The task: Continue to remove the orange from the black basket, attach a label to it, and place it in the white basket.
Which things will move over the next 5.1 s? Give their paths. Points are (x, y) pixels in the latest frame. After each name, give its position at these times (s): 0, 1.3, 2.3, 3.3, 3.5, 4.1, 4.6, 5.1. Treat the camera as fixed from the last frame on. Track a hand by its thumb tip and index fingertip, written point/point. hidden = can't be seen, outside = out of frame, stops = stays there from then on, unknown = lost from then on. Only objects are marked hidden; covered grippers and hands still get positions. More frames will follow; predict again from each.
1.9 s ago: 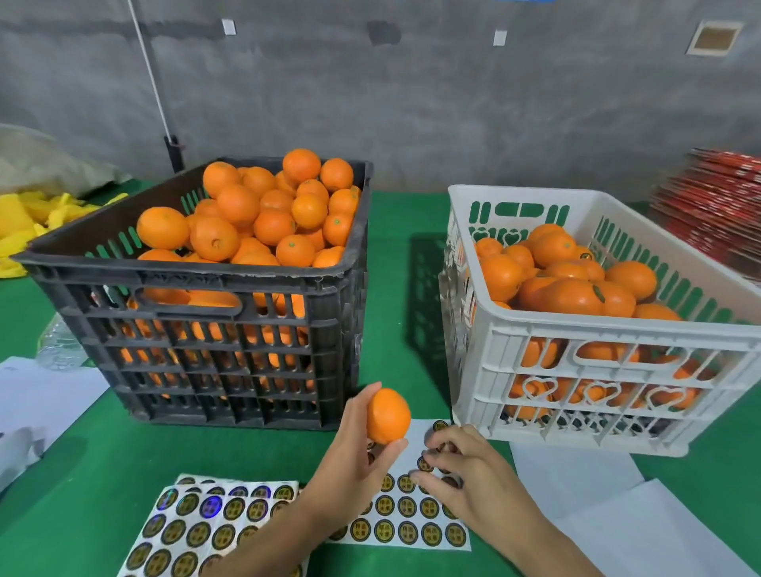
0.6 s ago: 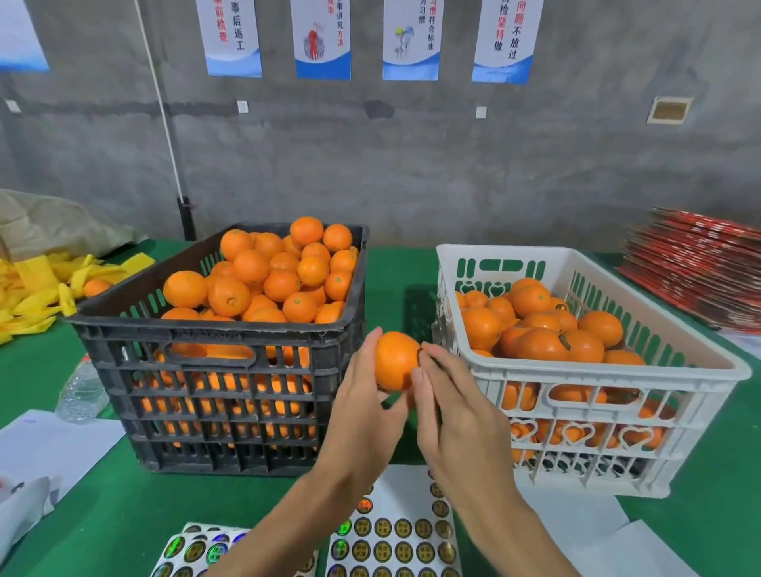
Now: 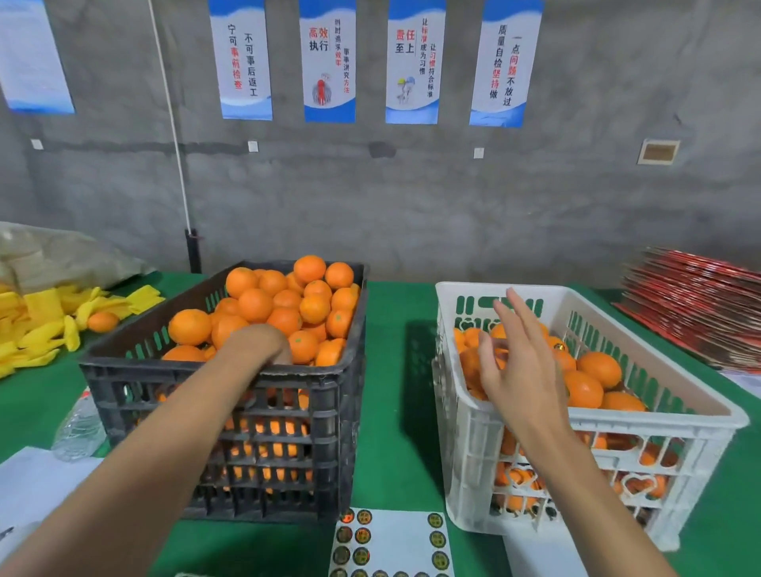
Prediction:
orange: hidden (396, 513) (395, 514) (397, 445) (409, 377) (496, 335) (500, 345) (500, 345)
round sticker: hidden (432, 555) (430, 554) (418, 419) (415, 386) hidden hidden hidden
left hand: (278, 373)/(267, 368) (404, 531)/(401, 479) (406, 533)/(402, 481) (412, 469)/(402, 420) (424, 408)/(407, 348) (283, 374)/(280, 361) (305, 320)/(280, 294) (421, 507)/(415, 445)
right hand: (487, 334)/(497, 303) (413, 558)/(423, 529) (417, 552)/(423, 541) (400, 462)/(408, 454) (414, 389)/(450, 339) (495, 324)/(508, 289) (447, 349)/(444, 328) (405, 493)/(410, 449)

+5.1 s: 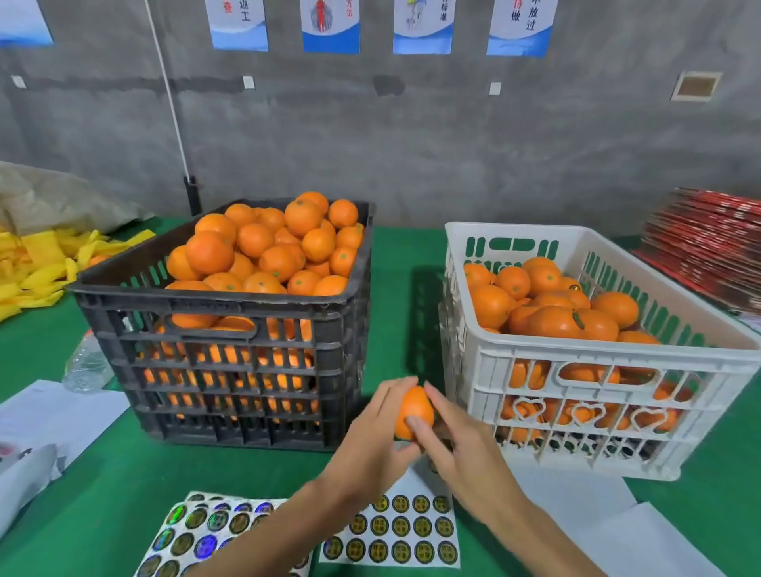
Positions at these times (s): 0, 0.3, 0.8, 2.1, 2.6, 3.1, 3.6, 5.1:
orange: (413, 412) (398, 442) (398, 442) (416, 268) (473, 276) (527, 283) stops
orange: hidden hidden hidden hidden hidden (400, 244) (401, 431) (395, 437)
left hand: (426, 437)/(421, 379) (418, 461)/(410, 409) (417, 456)/(410, 406) (402, 282)/(406, 217) (332, 295)/(349, 277) (414, 263)/(402, 208) (409, 442)/(408, 399) (402, 454)/(401, 407)
right hand: (411, 422)/(416, 382) (424, 501)/(442, 482) (424, 467)/(429, 476) (401, 270)/(427, 233) (479, 271)/(470, 240) (422, 269)/(429, 232) (415, 445)/(417, 421) (418, 451)/(430, 457)

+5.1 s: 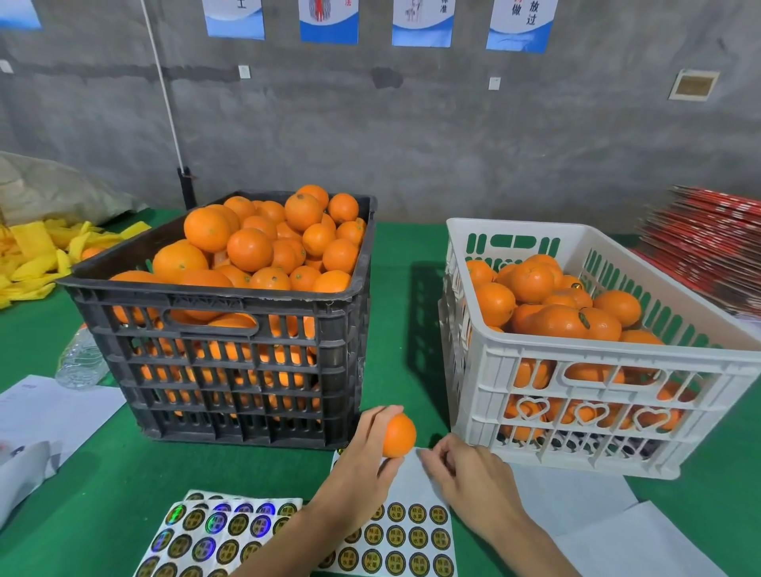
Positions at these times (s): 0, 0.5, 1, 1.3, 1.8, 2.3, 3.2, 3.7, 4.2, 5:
orange: (396, 434) (396, 435) (416, 337) (469, 241) (537, 285) stops
orange: hidden hidden hidden hidden hidden (404, 301) (379, 398) (384, 420) (394, 445) (426, 318)
left hand: (404, 452)/(403, 405) (405, 454)/(404, 407) (422, 359)/(418, 300) (431, 270)/(447, 206) (263, 248)/(265, 233) (408, 323)/(393, 269) (383, 423)/(380, 376) (386, 441)/(383, 396) (397, 458)/(398, 418) (432, 336)/(426, 286)
right hand: (420, 449)/(432, 455) (433, 444)/(434, 455) (428, 340)/(431, 321) (446, 246)/(488, 206) (430, 287)/(429, 282) (398, 381)/(403, 400) (375, 508)/(368, 465) (400, 494)/(407, 446) (404, 487)/(408, 468) (414, 346)/(437, 296)

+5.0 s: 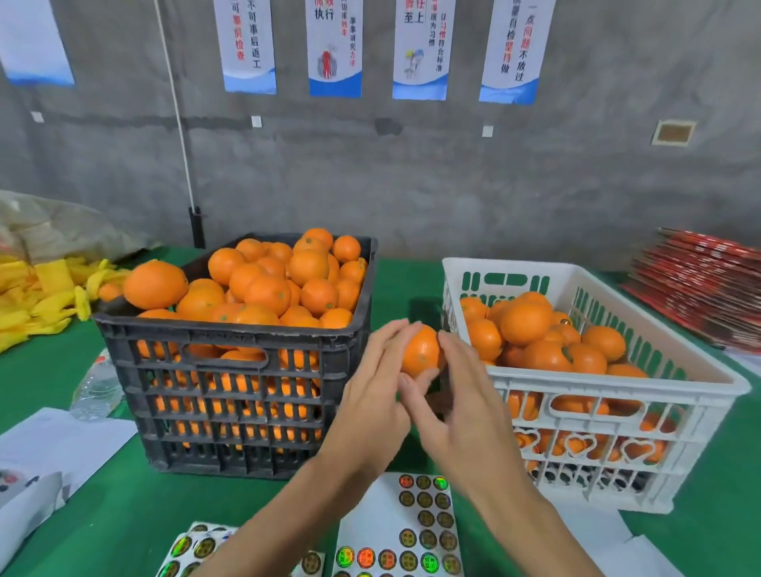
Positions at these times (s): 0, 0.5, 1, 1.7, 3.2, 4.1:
orange: (420, 351) (504, 282) hidden hidden hidden hidden
orange: hidden hidden (339, 262) (383, 452) (382, 461) (382, 463)
left hand: (426, 368)/(419, 322) (310, 314)/(274, 307) (348, 263)/(328, 233) (392, 460)/(383, 431) (386, 465)/(383, 436) (385, 466)/(381, 435)
right hand: (408, 376)/(430, 331) (506, 281)/(502, 260) (394, 311)/(400, 272) (395, 520)/(399, 480) (396, 508)/(399, 486) (399, 508)/(402, 480)

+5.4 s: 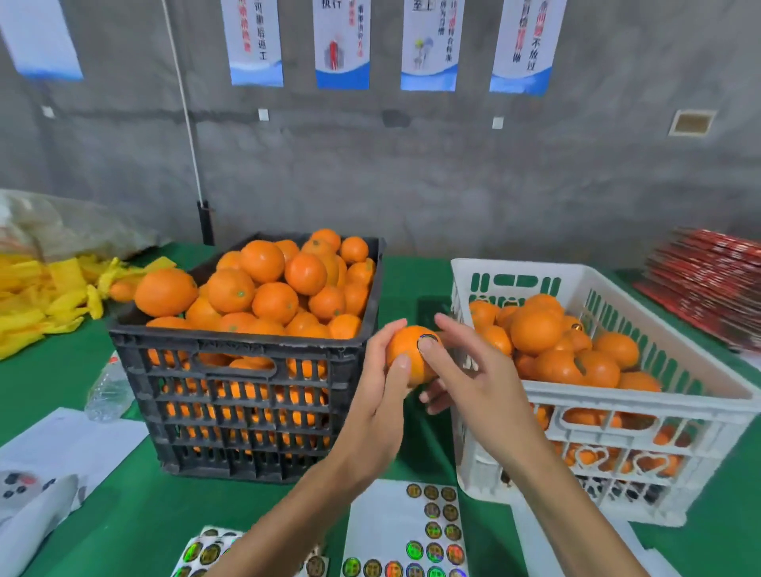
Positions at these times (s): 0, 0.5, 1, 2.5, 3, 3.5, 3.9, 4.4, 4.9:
orange: (413, 355) (520, 290) hidden hidden hidden hidden hidden hidden hidden
orange: (306, 272) (355, 294) (419, 322) (391, 469) (389, 467) (390, 468) (391, 470) (395, 448) (468, 282)
round sticker: (428, 343) (517, 301) hidden hidden hidden hidden hidden hidden hidden
left hand: (404, 357)/(408, 324) (318, 277)/(327, 258) (425, 353)/(428, 297) (402, 487)/(391, 436) (399, 489)/(390, 437) (400, 489)/(389, 435) (401, 487)/(388, 436) (411, 466)/(393, 414) (424, 299)/(425, 241)
right hand: (424, 342)/(441, 305) (528, 311)/(520, 277) (440, 361)/(437, 331) (407, 484)/(419, 470) (406, 488)/(415, 486) (406, 496)/(419, 493) (407, 494)/(417, 493) (434, 467)/(429, 448) (462, 289)/(492, 253)

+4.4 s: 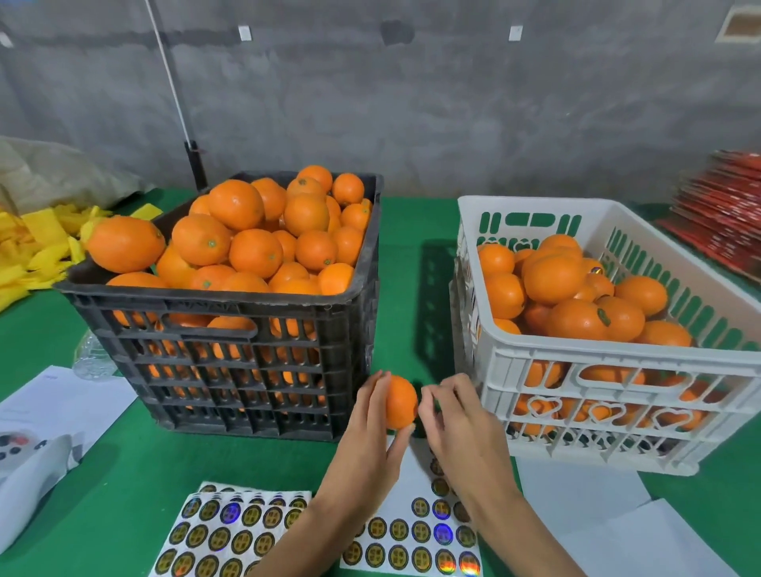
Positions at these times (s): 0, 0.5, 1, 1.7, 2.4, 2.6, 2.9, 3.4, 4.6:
orange: (396, 402) (477, 225) (628, 256) stops
orange: (235, 203) (235, 203) (289, 164) (406, 430) (399, 427) (398, 429) (396, 431) (428, 268) (528, 237)
orange: hidden hidden hidden (263, 201) (263, 201) (263, 201) (263, 201) (263, 201) (415, 272)
left hand: (412, 424)/(392, 372) (425, 246)/(426, 173) (317, 180)/(289, 127) (420, 446)/(408, 396) (416, 440)/(402, 393) (414, 446)/(402, 396) (411, 450)/(399, 397) (429, 292)/(411, 229) (421, 302)/(434, 251)
right hand: (436, 424)/(431, 406) (471, 232)/(509, 187) (478, 232)/(485, 197) (423, 457)/(429, 423) (424, 441)/(425, 447) (428, 446)/(422, 455) (439, 438)/(433, 450) (430, 281)/(450, 246) (431, 316)/(431, 291)

